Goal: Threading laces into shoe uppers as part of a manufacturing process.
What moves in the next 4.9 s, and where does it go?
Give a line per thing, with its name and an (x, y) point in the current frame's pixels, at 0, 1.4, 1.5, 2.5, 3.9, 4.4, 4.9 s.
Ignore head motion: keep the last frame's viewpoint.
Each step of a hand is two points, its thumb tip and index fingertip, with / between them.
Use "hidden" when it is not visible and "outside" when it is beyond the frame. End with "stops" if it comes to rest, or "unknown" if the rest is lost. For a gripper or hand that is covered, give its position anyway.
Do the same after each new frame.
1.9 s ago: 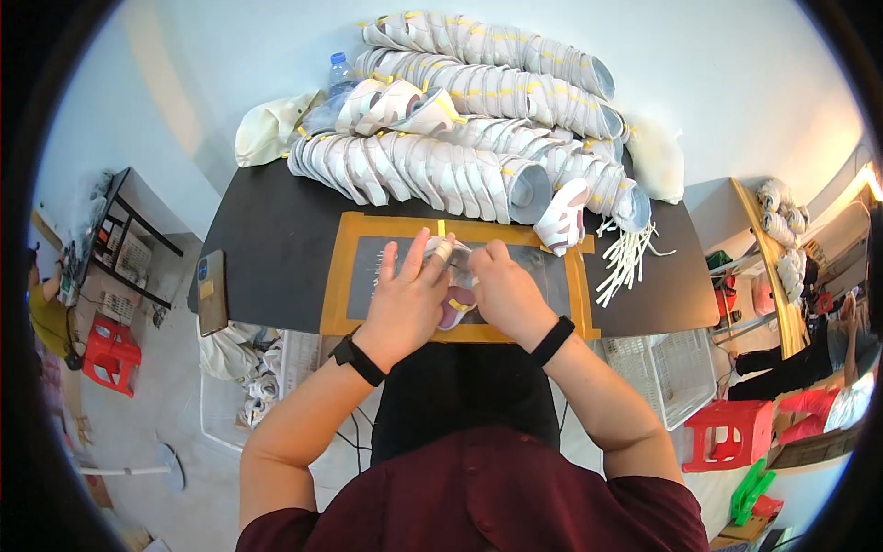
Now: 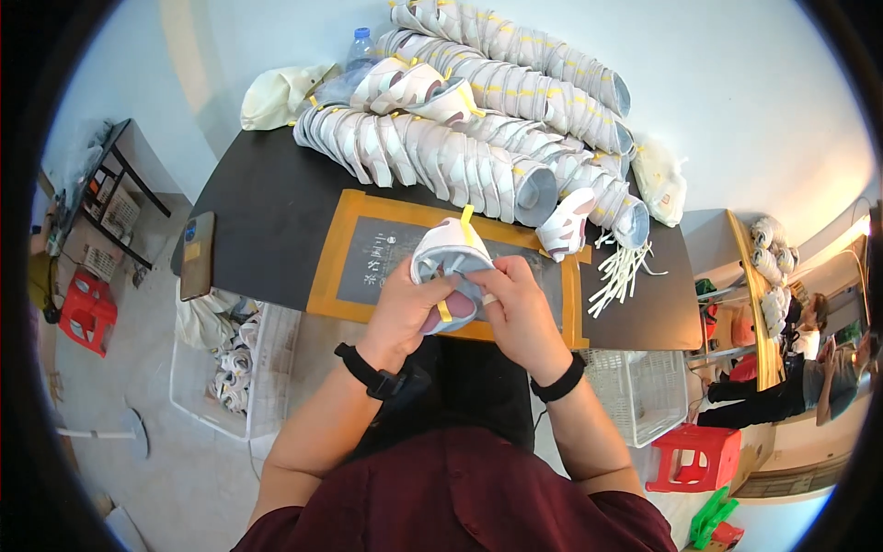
white and mauve shoe upper: (450, 269) (447, 270) (446, 271) (448, 256) (450, 246) (443, 248) (427, 243)
left hand: (453, 278)/(451, 248) (447, 270)/(445, 257) (448, 268)/(445, 256) (444, 262)/(445, 247) (447, 246)/(451, 234) (442, 257)/(444, 244) (431, 239)/(433, 232)
right hand: (490, 300)/(475, 278) (466, 279)/(463, 272) (467, 278)/(463, 271) (454, 282)/(465, 266) (473, 269)/(478, 262) (461, 248)/(456, 248) (449, 235)/(447, 235)

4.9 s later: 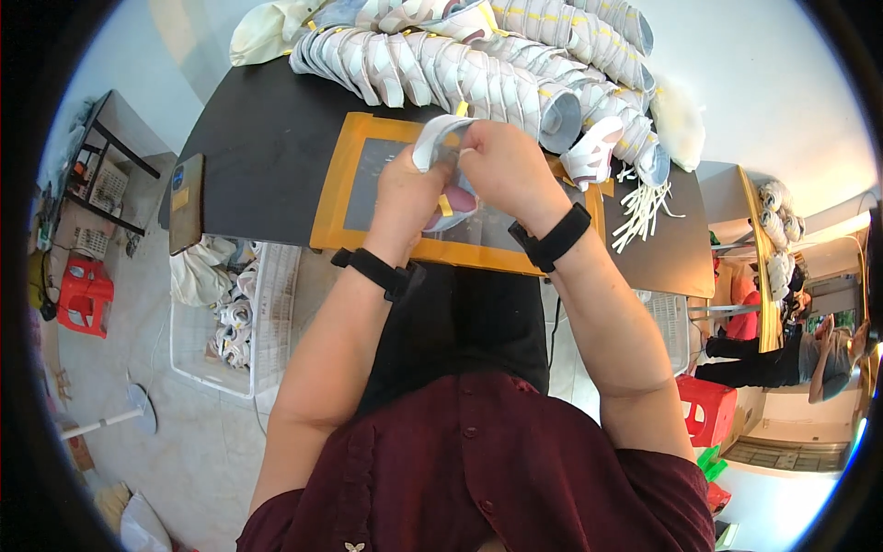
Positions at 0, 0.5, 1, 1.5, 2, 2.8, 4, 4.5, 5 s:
white and mauve shoe upper: (444, 166) (418, 158) (456, 191) (449, 198) (449, 196) (430, 201) (433, 201) (438, 194) (436, 193)
left hand: (449, 161)/(451, 154) (416, 149)/(419, 134) (441, 184)/(443, 173) (436, 178)/(444, 177) (439, 180)/(444, 177) (425, 172)/(422, 167) (419, 202)/(419, 187) (425, 193)/(424, 185) (427, 185)/(426, 180)
right hand: (471, 156)/(467, 157) (459, 184)/(467, 178) (488, 191)/(489, 187) (471, 206)/(470, 191) (477, 195)/(470, 170) (458, 200)/(448, 183) (446, 212)/(445, 193) (451, 207)/(448, 186) (440, 208)/(448, 194)

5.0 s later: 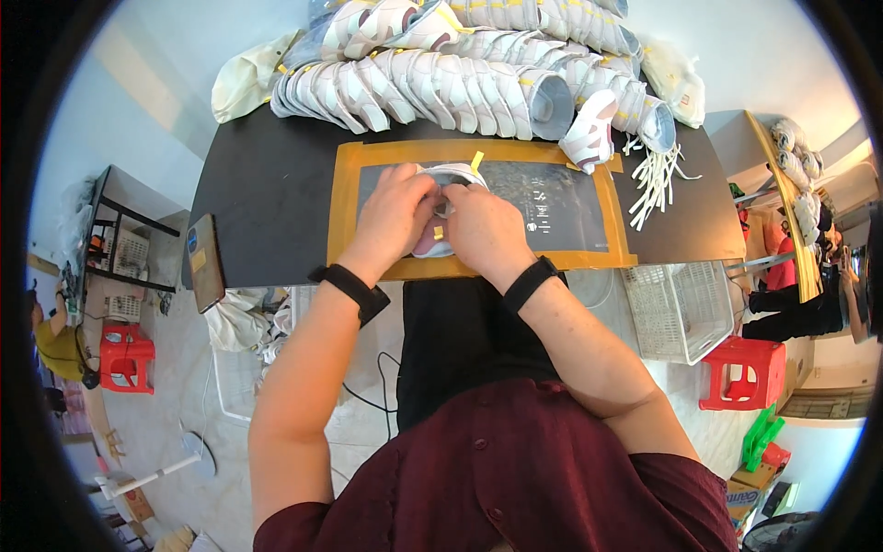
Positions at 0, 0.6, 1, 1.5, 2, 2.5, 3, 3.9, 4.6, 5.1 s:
left hand: (431, 201)/(429, 197) (421, 203)/(423, 173) (428, 191)/(434, 180) (427, 201)/(428, 188) (421, 203)/(427, 191) (432, 214)/(413, 185) (427, 200)/(419, 190) (425, 203)/(417, 192) (431, 196)/(426, 193) (435, 198)/(436, 187)
right hand: (449, 220)/(454, 205) (465, 214)/(445, 192) (458, 212)/(446, 184) (448, 217)/(451, 198) (452, 201)/(439, 193) (459, 199)/(443, 190) (456, 199)/(445, 191) (456, 203)/(444, 193) (459, 201)/(450, 187) (452, 213)/(445, 193)

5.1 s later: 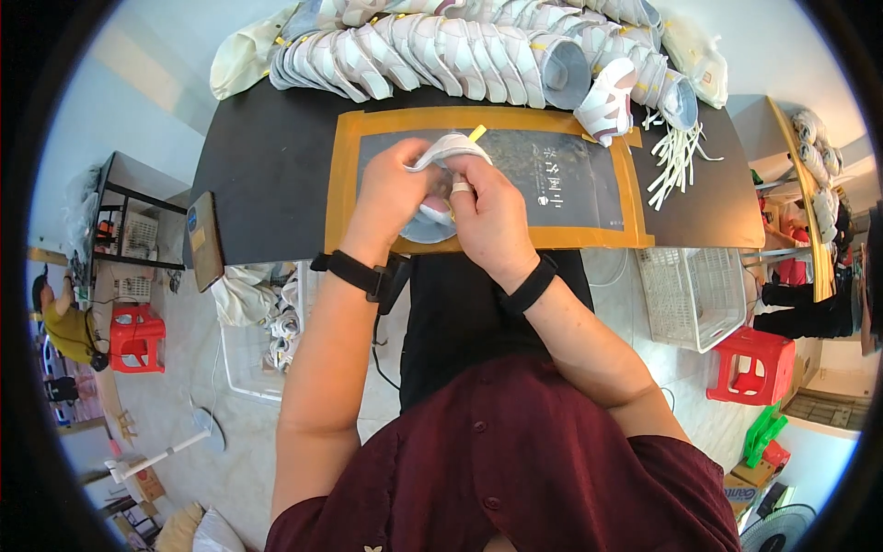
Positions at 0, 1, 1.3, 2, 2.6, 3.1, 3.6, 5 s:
white and mauve shoe upper: (439, 186) (440, 189) (433, 189) (444, 271) (469, 305) (475, 309) (451, 287) hidden
green-handled lacing hook: hidden hidden hidden (487, 230) (525, 298) (532, 299) hidden hidden
left hand: (439, 169)/(441, 157) (399, 192)/(414, 162) (397, 184)/(408, 161) (438, 268)/(439, 237) (428, 250)/(441, 260) (461, 262)/(467, 266) (456, 307)/(425, 253) (462, 157)/(464, 129)
right hand: (457, 185)/(450, 164) (453, 195)/(474, 184) (452, 204)/(476, 191) (497, 240)/(452, 240) (495, 336)/(465, 294) (511, 328)/(477, 296) unknown

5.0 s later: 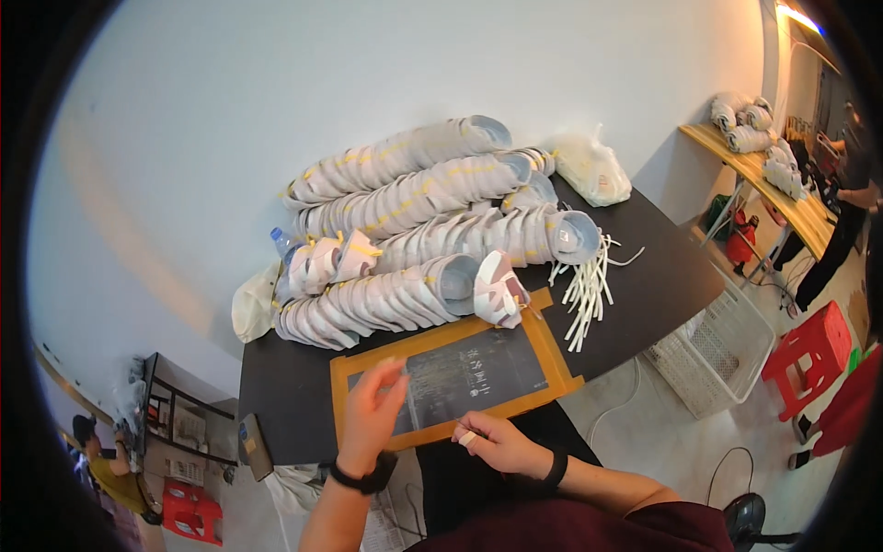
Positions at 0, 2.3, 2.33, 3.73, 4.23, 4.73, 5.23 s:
white and mauve shoe upper: (499, 290) (438, 381) (441, 381) (444, 406) (453, 393) stops
white shoelace: hidden hidden hidden (577, 290) (544, 344) (511, 357) (510, 359)
green-handled lacing hook: hidden hidden hidden (563, 334) (507, 372) (488, 392) (488, 397)
left hand: (401, 383)/(398, 363) (440, 413)/(439, 403) (441, 415)/(441, 404) (417, 414)/(422, 401) (435, 404)/(441, 396) (450, 411)/(451, 403) (458, 416)/(449, 409)
right hand: (458, 437)/(457, 438) (466, 411)/(466, 405) (466, 409)/(465, 404) (573, 333)/(573, 327) (490, 379)/(487, 375) (470, 401)/(471, 399) (466, 402)/(472, 398)

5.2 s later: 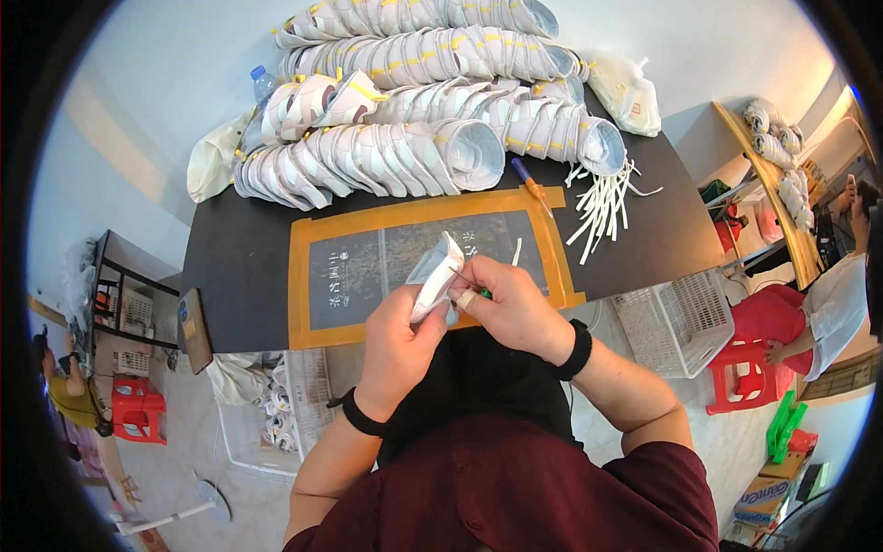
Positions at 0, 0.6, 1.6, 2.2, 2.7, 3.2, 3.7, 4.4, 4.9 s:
white and mauve shoe upper: (437, 280) (409, 273) (407, 283) (402, 278) (407, 277) (402, 274) (399, 273) (397, 275) (399, 282)
white shoelace: (517, 253) (463, 259) (474, 265) (483, 291) (490, 309) (464, 335) (455, 315) (457, 329) (446, 333)
green-handled lacing hook: (483, 293) (449, 303) (422, 302) hidden hidden hidden hidden hidden hidden
left hand: (445, 310)/(434, 299) (410, 294)/(404, 281) (405, 307)/(399, 295) (389, 287)/(384, 286) (395, 278)/(393, 276) (383, 279)/(382, 273) (389, 273)/(387, 268) (383, 273)/(385, 272) (382, 279)/(389, 286)
right hand: (456, 294)/(462, 291) (452, 309)/(452, 305) (438, 312)/(433, 304) (411, 279)/(406, 275) (412, 282)/(410, 274) (408, 296)/(407, 285) (409, 275)/(394, 272) (395, 282)/(391, 270) (405, 297)/(392, 285)

